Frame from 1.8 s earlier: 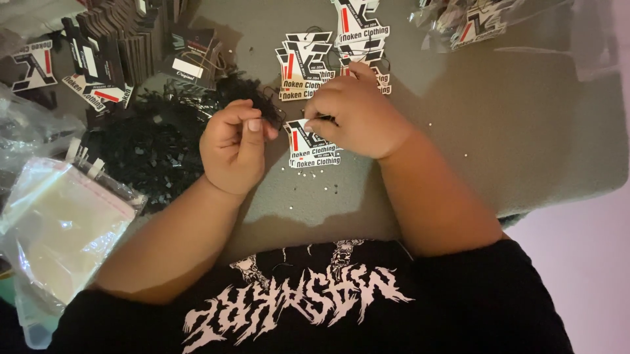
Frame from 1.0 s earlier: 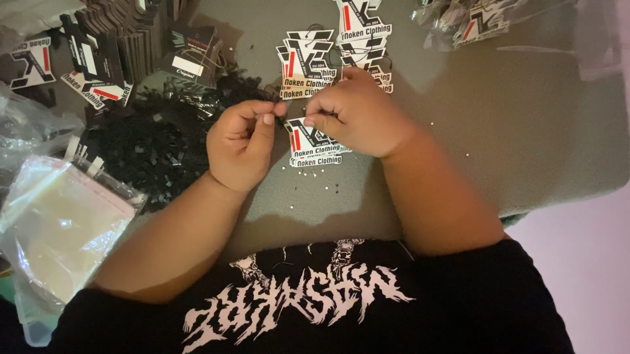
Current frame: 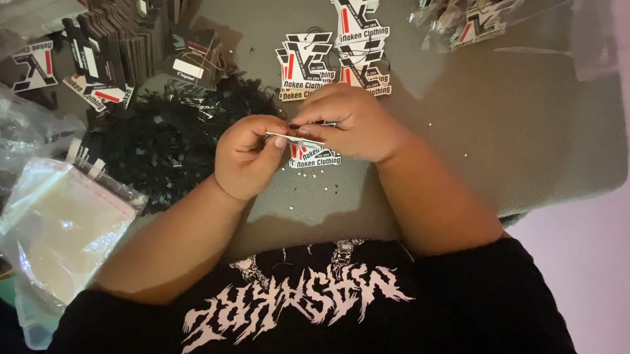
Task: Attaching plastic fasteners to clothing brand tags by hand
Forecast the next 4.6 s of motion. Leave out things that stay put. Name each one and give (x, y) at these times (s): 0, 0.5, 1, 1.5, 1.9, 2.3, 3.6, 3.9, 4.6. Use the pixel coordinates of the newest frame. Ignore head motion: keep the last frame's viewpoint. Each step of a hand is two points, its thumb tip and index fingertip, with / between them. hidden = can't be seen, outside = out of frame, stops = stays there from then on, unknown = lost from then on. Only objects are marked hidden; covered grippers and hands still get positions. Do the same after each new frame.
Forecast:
white Noken Clothing logo tag: (296, 140) (299, 136) (293, 120) (297, 119) (297, 119) (297, 120) (298, 134) (298, 137) (297, 126)
black string tag fastener: hidden (347, 93) (325, 117) (297, 112) (302, 119) (302, 119) (306, 127) (307, 130) (306, 120)
left hand: (284, 136)/(287, 132) (280, 127)/(280, 122) (279, 117)/(274, 107) (295, 134)/(286, 115) (297, 131)/(288, 114) (299, 140)/(290, 119) (298, 151)/(298, 120) (300, 160)/(298, 127) (298, 137)/(292, 118)
right hand: (300, 128)/(289, 123) (360, 87)/(368, 86) (305, 111)/(312, 123) (302, 110)/(300, 108) (304, 112)/(305, 116) (304, 111)/(308, 119) (304, 119)/(313, 130) (305, 124)/(311, 134) (306, 115)/(312, 123)

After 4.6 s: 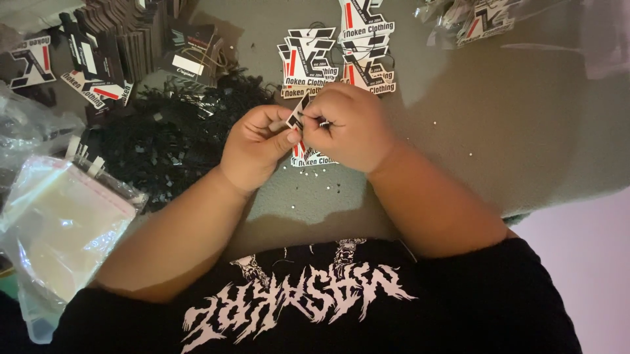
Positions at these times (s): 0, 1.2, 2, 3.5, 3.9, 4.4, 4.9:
white Noken Clothing logo tag: (299, 124) (299, 129) (294, 134) (300, 140) (302, 139) (304, 127) (290, 117)
black string tag fastener: (308, 118) (306, 104) (318, 99) (297, 122) (297, 115) (298, 106) (298, 97)
left hand: (300, 135)/(294, 115) (294, 127)/(291, 104) (287, 126)/(297, 107) (298, 132)/(291, 121) (300, 132)/(294, 122) (295, 132)/(287, 122) (281, 118)/(271, 110)
right hand: (308, 114)/(315, 122) (309, 104)/(310, 112) (327, 91)/(319, 88) (302, 131)/(303, 132) (306, 131)/(310, 137) (310, 115)/(303, 116) (313, 97)/(298, 88)

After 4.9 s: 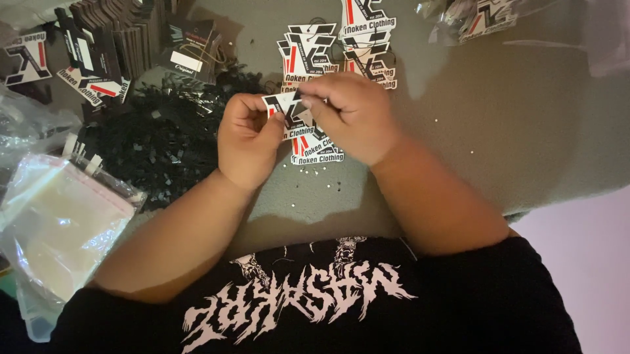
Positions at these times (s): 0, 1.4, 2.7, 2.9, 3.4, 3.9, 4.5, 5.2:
white Noken Clothing logo tag: (290, 115) (295, 127) (274, 109) (274, 108) (286, 117) (296, 129) (289, 125) (300, 136)
black string tag fastener: (298, 94) (314, 77) (324, 70) (341, 67) (335, 96) (308, 110) (305, 102) hidden
left hand: (281, 116)/(271, 108) (281, 122)/(275, 114) (264, 107)/(263, 102) (261, 104)/(262, 105) (274, 111)/(276, 115) (294, 123)/(292, 120) (286, 118)/(284, 115) (294, 132)/(293, 126)
right hand: (314, 95)/(298, 86) (331, 78)/(325, 75) (337, 63)/(338, 68) (353, 60)/(380, 81) (367, 86)/(371, 80) (318, 106)/(313, 103) (311, 102)/(299, 101) (309, 118)/(308, 130)

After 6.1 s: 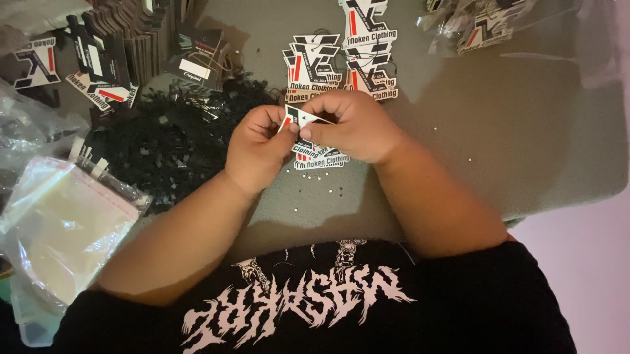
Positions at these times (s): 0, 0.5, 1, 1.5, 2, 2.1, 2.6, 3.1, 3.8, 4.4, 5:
white Noken Clothing logo tag: (304, 132) (304, 132) (300, 130) (293, 129) (296, 130) (297, 131) (302, 138) (308, 143) (286, 127) (287, 121) (307, 90)
black string tag fastener: hidden (321, 106) (362, 74) (357, 71) (310, 127) (315, 116) (308, 110) (327, 112) hidden hidden hidden
left hand: (300, 126)/(299, 123) (303, 129)/(301, 124) (291, 127)/(292, 122) (282, 125)/(283, 120) (291, 128)/(290, 116) (293, 128)/(292, 112) (293, 130)/(290, 115) (298, 138)/(299, 127) (279, 125)/(268, 104) (274, 118)/(261, 100) (277, 113)/(269, 104)
right hand: (301, 132)/(298, 120) (326, 91)/(319, 93) (427, 40)/(411, 28) (383, 58)/(378, 57) (314, 124)/(315, 107) (318, 117)/(318, 111) (321, 103)/(321, 108) (367, 67)/(369, 90) (304, 143)/(295, 87) (303, 151)/(296, 88) (322, 118)/(332, 61)

